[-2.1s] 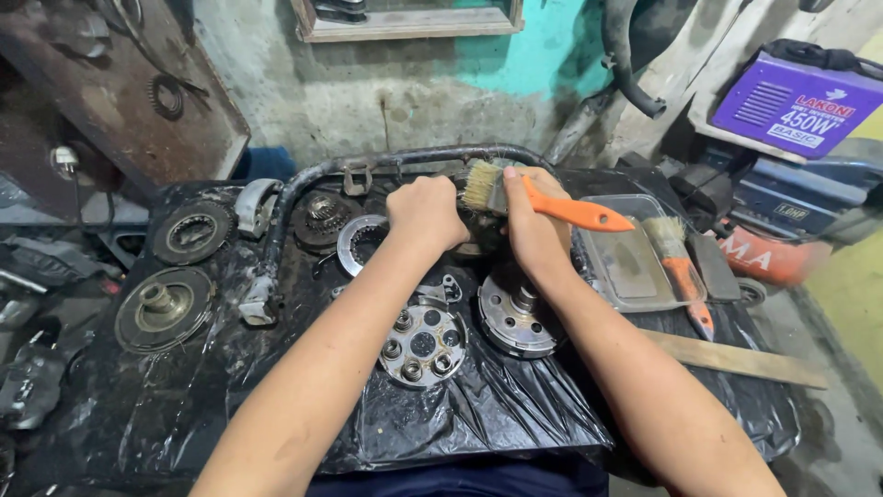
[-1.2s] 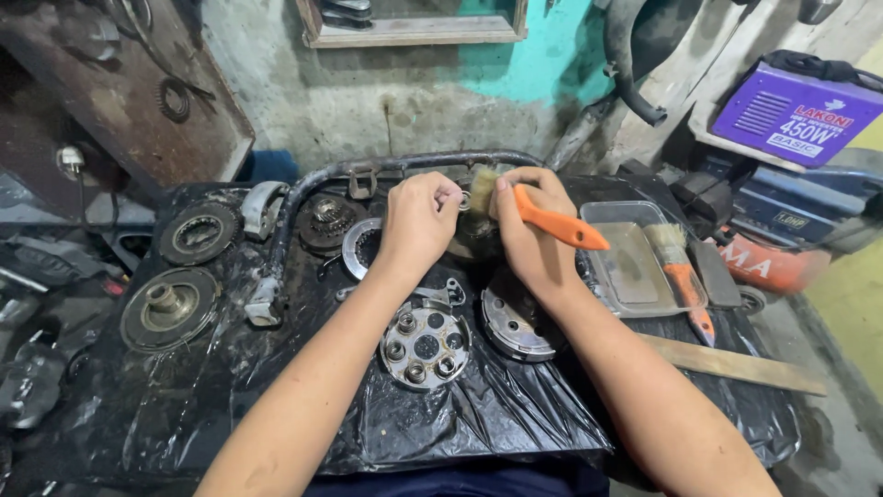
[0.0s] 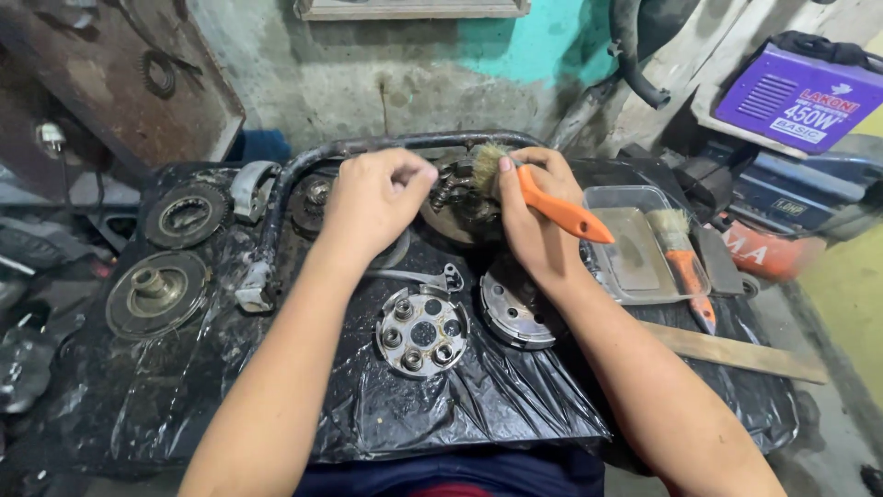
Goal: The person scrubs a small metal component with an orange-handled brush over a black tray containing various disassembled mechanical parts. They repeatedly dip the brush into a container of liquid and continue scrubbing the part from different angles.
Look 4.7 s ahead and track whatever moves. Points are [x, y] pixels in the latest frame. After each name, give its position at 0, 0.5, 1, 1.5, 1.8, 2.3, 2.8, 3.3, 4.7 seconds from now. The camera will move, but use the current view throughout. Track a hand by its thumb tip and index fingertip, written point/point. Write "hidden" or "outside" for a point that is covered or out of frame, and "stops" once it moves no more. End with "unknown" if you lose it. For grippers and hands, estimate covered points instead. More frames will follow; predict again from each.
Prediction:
orange-handled paintbrush: [535, 197] [536, 197] [534, 197] [530, 201] [647, 135] [652, 178] [644, 193] [702, 132] [681, 120]
small metal coil spring: hidden hidden [408, 291] [431, 214] [414, 200] [411, 197] [418, 200] [419, 202] [423, 207]
left hand: [430, 175]/[430, 176] [402, 330]/[397, 309] [413, 306]/[411, 290] [430, 216]/[428, 205] [413, 210]/[410, 189] [407, 199]/[415, 187] [412, 204]/[420, 190] [411, 205]/[422, 193] [416, 214]/[421, 196]
right hand: [506, 161]/[509, 195] [504, 164]/[507, 201] [503, 166]/[504, 198] [502, 169]/[506, 181] [619, 135]/[616, 148] [604, 199]/[632, 211] [625, 236]/[634, 221] [655, 130]/[642, 144] [640, 125]/[637, 161]

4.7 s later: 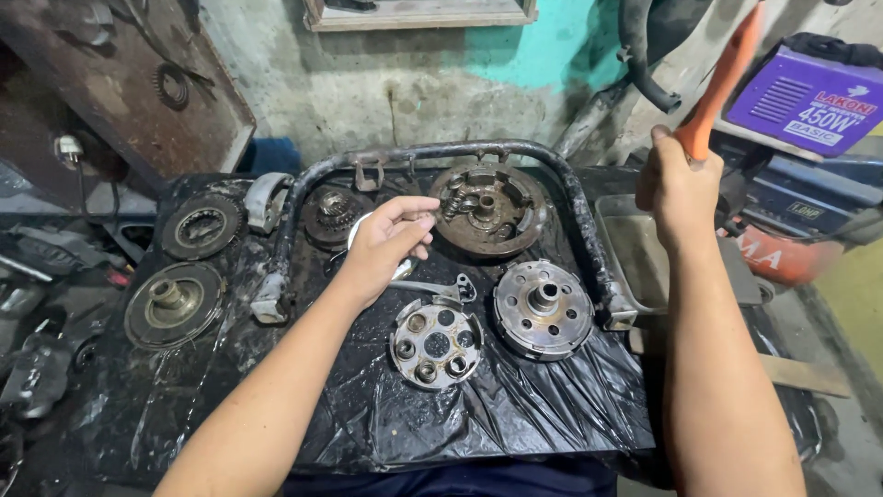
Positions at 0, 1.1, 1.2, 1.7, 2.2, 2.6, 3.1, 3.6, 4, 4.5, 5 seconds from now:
orange-handled paintbrush: [697, 127] [456, 183] [467, 181] [467, 183] [483, 190] [487, 196] [490, 191] stops
small metal coil spring: [436, 215] [411, 208] [409, 208] [410, 210] [399, 234] [408, 232] [413, 235] [415, 240] [430, 239] stops
left hand: [429, 222]/[434, 204] [400, 205]/[405, 191] [399, 205]/[404, 189] [420, 218]/[413, 192] [436, 247]/[418, 181] [434, 249]/[425, 200] [436, 248]/[428, 211] [440, 253]/[428, 230] [440, 262]/[429, 198] stops
right hand: [654, 131]/[652, 168] [417, 174]/[422, 148] [430, 174]/[430, 148] [424, 188]/[422, 168] [449, 214]/[443, 197] [449, 216]/[439, 196] [454, 209]/[446, 198] [455, 203]/[445, 194] [462, 206]/[455, 191] [459, 216]/[458, 218] [462, 212]/[458, 217]

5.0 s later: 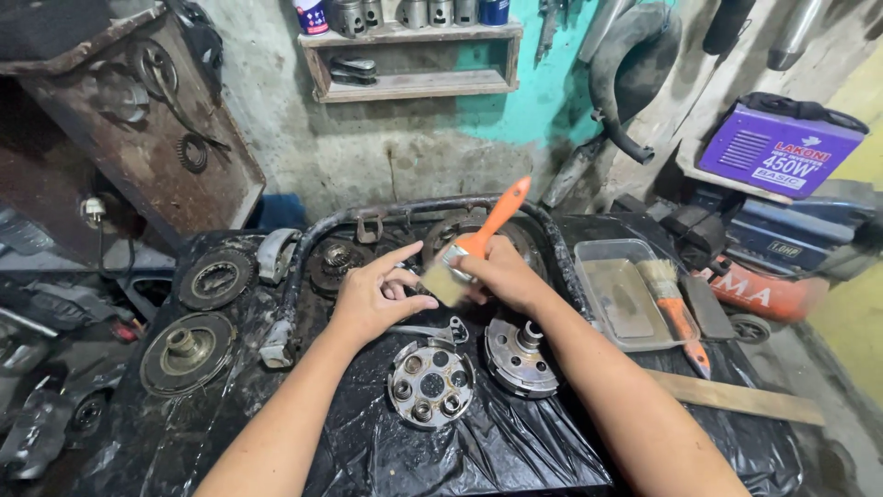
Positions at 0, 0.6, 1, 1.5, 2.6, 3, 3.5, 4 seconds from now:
orange-handled paintbrush: [476, 242] [472, 249] [476, 249] [484, 243] [480, 243] [485, 238] [499, 229] [502, 229]
small metal coil spring: [418, 286] [415, 290] [412, 283] [408, 273] [412, 281] [419, 279] [426, 256] [429, 245]
left hand: [434, 304]/[425, 253] [432, 307]/[429, 262] [423, 280]/[429, 269] [422, 284]/[415, 244] [425, 296]/[407, 230] [431, 302]/[411, 228] [423, 289]/[405, 222] [428, 297]/[404, 219]
right hand: [449, 262]/[446, 267] [442, 273]/[437, 268] [447, 272]/[436, 259] [446, 252]/[439, 232] [446, 258]/[442, 237] [454, 245]/[452, 230] [464, 233]/[464, 220] [467, 229]/[471, 224]

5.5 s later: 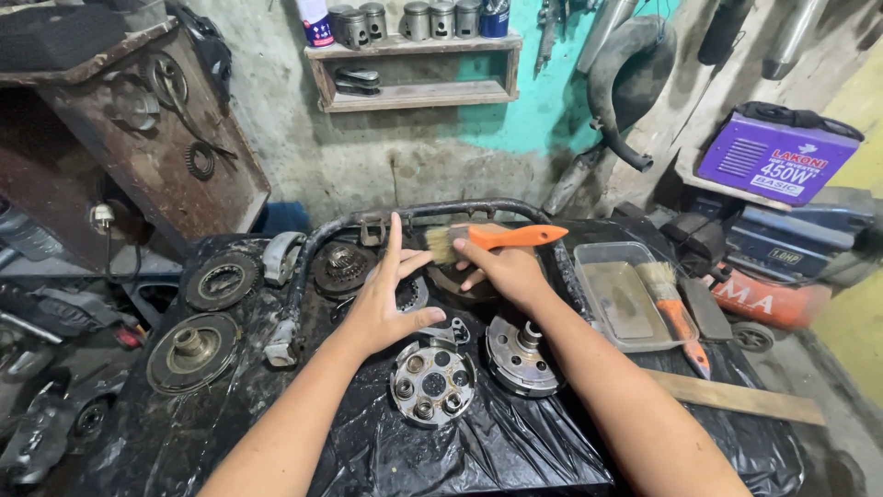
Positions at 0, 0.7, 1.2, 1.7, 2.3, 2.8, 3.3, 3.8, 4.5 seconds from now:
orange-handled paintbrush: [491, 237] [497, 233] [474, 254] [476, 252] [485, 244] [479, 250] [480, 250] [481, 244] [503, 231]
small metal coil spring: [429, 255] [422, 252] [415, 264] [408, 276] [414, 260] [411, 280] [410, 276] [417, 282] [428, 240]
left hand: [447, 319]/[393, 218] [436, 296]/[382, 214] [434, 302]/[413, 228] [435, 304]/[413, 227] [430, 294]/[399, 222] [431, 299]/[413, 231] [434, 304]/[421, 234] [431, 300]/[414, 229] [435, 294]/[394, 214]
right hand: [452, 238]/[457, 232] [459, 235]/[462, 232] [447, 270]/[447, 257] [446, 269]/[443, 254] [454, 252]/[453, 245] [450, 265]/[451, 256] [454, 265]/[454, 263] [452, 253]/[454, 254] [471, 228]/[475, 228]

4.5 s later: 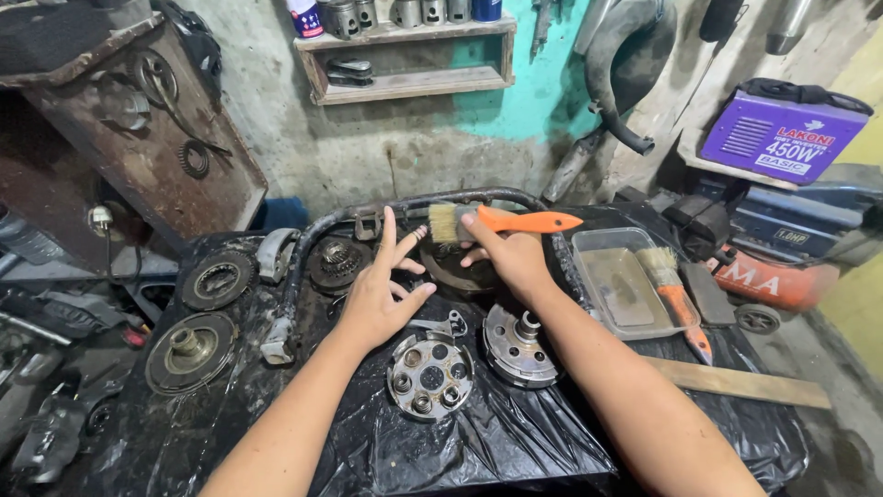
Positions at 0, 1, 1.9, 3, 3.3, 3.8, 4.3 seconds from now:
orange-handled paintbrush: [498, 221] [469, 262] [470, 270] [487, 227] [497, 220] stops
small metal coil spring: [421, 232] [425, 234] [437, 256] [415, 244] [417, 235] [422, 235] [425, 242]
left hand: [430, 286]/[386, 206] [439, 281]/[441, 251] [429, 273]/[435, 272] [402, 271]/[390, 215] [398, 271]/[386, 214] [407, 275]/[391, 214] [408, 275]/[393, 216]
right hand: [466, 219]/[471, 218] [447, 275]/[433, 275] [456, 292]/[437, 294] [455, 219]/[453, 222] [466, 210]/[468, 209] [463, 213]/[463, 201] [469, 208]/[466, 202]

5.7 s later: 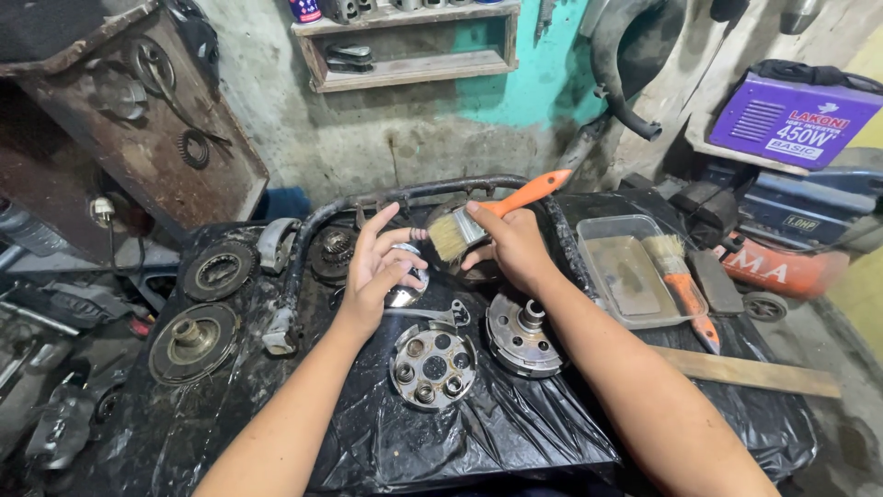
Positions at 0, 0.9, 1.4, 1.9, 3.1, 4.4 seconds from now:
orange-handled paintbrush: [494, 210] [489, 213] [505, 205] [500, 207] [476, 226] [472, 230]
small metal coil spring: [418, 235] [422, 241] [423, 227] [424, 225] [400, 256] [405, 261]
left hand: [408, 264]/[395, 207] [403, 263]/[393, 207] [404, 262]/[390, 203] [408, 262]/[390, 201] [394, 269]/[393, 214] [399, 253]/[396, 227]
right hand: [464, 206]/[462, 213] [460, 210]/[457, 220] [474, 198]/[471, 204] [469, 204]/[468, 191] [447, 233]/[441, 217] [441, 241]/[434, 222]

